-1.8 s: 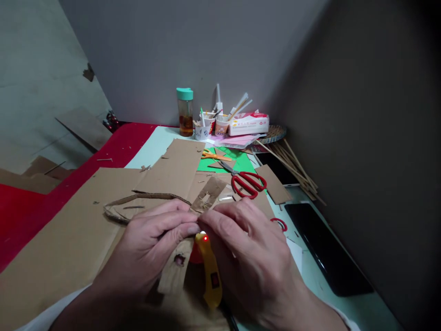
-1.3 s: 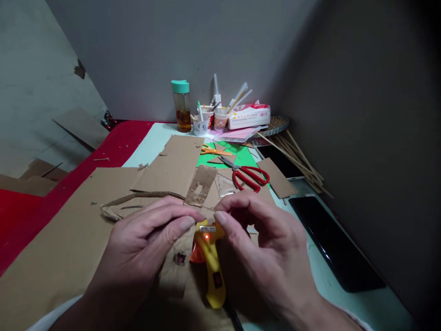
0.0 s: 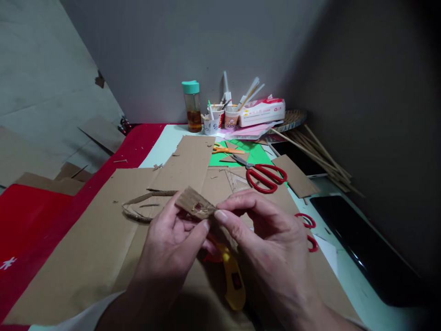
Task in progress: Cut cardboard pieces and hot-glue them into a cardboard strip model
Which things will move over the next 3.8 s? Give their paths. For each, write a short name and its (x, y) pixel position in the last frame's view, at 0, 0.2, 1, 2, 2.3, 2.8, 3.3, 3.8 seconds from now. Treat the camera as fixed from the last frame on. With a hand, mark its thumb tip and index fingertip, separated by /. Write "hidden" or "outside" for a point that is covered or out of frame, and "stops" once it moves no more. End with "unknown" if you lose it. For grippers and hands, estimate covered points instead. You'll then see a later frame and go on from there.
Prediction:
cardboard strip with a hole: (209, 214) (209, 216) (210, 220) (212, 220) (213, 220) (217, 223) (218, 225) (219, 227)
left hand: (219, 216)/(208, 209) (222, 223)/(207, 214) (218, 222)/(205, 223) (215, 224)/(206, 221) (217, 221)/(210, 217) (221, 230)/(214, 222) (225, 235)/(218, 224) (226, 234)/(218, 225)
right hand: (219, 211)/(220, 216) (219, 216)/(216, 223) (217, 216)/(214, 224) (218, 218)/(212, 219) (230, 213)/(220, 204) (223, 215)/(220, 194) (226, 218)/(220, 196) (227, 219)/(220, 199)

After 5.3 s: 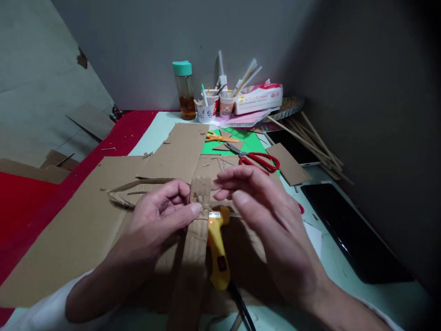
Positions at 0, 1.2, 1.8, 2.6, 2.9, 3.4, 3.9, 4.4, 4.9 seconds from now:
cardboard strip with a hole: (196, 239) (211, 226) (182, 205) (184, 206) (185, 206) (183, 210) (179, 214) stops
thin tan sliver: hidden hidden (298, 126) (307, 145) hidden hidden hidden hidden hidden
left hand: (202, 202)/(187, 207) (218, 218)/(211, 206) (196, 199)/(192, 191) unknown
right hand: (231, 189)/(219, 183) (245, 162)/(230, 170) (308, 130)/(313, 176) (303, 155)/(308, 161) (253, 220)/(246, 233) (243, 236)/(241, 250) (243, 233)/(247, 244) (237, 230)/(236, 231) (246, 233)/(251, 239)

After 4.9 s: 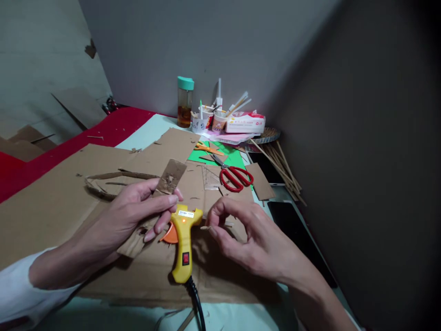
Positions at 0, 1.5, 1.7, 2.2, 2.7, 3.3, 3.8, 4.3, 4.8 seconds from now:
cardboard strip with a hole: (156, 206) (147, 204) (147, 204) (144, 202) (134, 190) (146, 194) (156, 210) (168, 223) (177, 235)
narrow cardboard sliver: (206, 228) hidden (196, 236) (188, 224) (181, 186) (188, 196) hidden hidden hidden
thin tan sliver: hidden hidden hidden hidden hidden hidden (212, 216) (203, 212) (194, 220)
left hand: (183, 194)/(182, 202) (182, 193)/(175, 206) (184, 197)/(175, 209) (180, 191)/(172, 200) (173, 178)/(162, 183) (178, 192)/(168, 199) (188, 194)/(183, 200) (196, 206)/(195, 229) (202, 225)/(203, 237)
right hand: (212, 229)/(215, 235) (236, 184)/(234, 185) (226, 190)/(221, 192) (246, 184)/(240, 181) (245, 216)/(241, 209) (221, 248)/(224, 250) (218, 226)/(221, 230) (210, 211)/(209, 217) (207, 216)/(211, 217)

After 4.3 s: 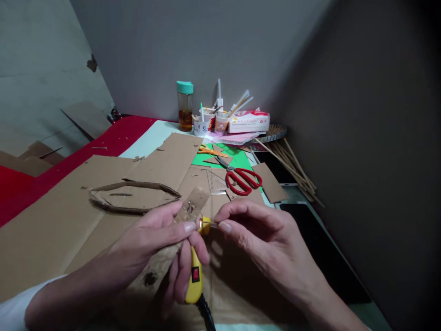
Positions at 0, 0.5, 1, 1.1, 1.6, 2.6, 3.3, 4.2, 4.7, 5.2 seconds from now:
cardboard strip with a hole: (174, 237) (184, 250) (189, 244) (189, 244) (184, 244) (189, 259) (162, 239) (177, 255) (171, 240) (157, 231)
thin tan sliver: (211, 223) (201, 233) (205, 231) (204, 232) (204, 228) (203, 237) (179, 214) hidden hidden hidden
left hand: (202, 217)/(203, 242) (210, 237)/(212, 250) (208, 229)/(204, 255) (204, 232)/(203, 257) (203, 225)/(197, 262) (202, 235)/(193, 260) (185, 203)/(171, 223) (194, 223)/(185, 240) (185, 212)/(178, 225) (178, 200)/(173, 209)
right hand: (218, 222)/(218, 229) (215, 228)/(220, 229) (216, 228)/(219, 228) (215, 228)/(219, 229) (213, 230)/(215, 208) (207, 230)/(214, 213) (255, 218)/(254, 220) (225, 219)/(219, 224) (252, 201)/(250, 204) (266, 217)/(271, 229)

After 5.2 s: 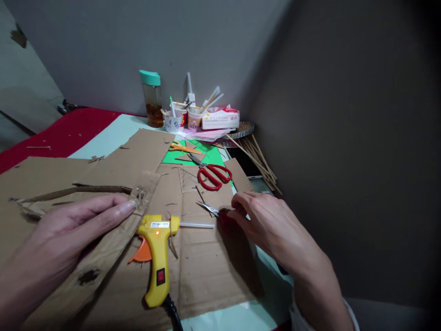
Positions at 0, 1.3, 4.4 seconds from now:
cardboard strip with a hole: (114, 239) outside (94, 241)
left hand: (138, 203)/(135, 213) outside (113, 203)/(84, 228)

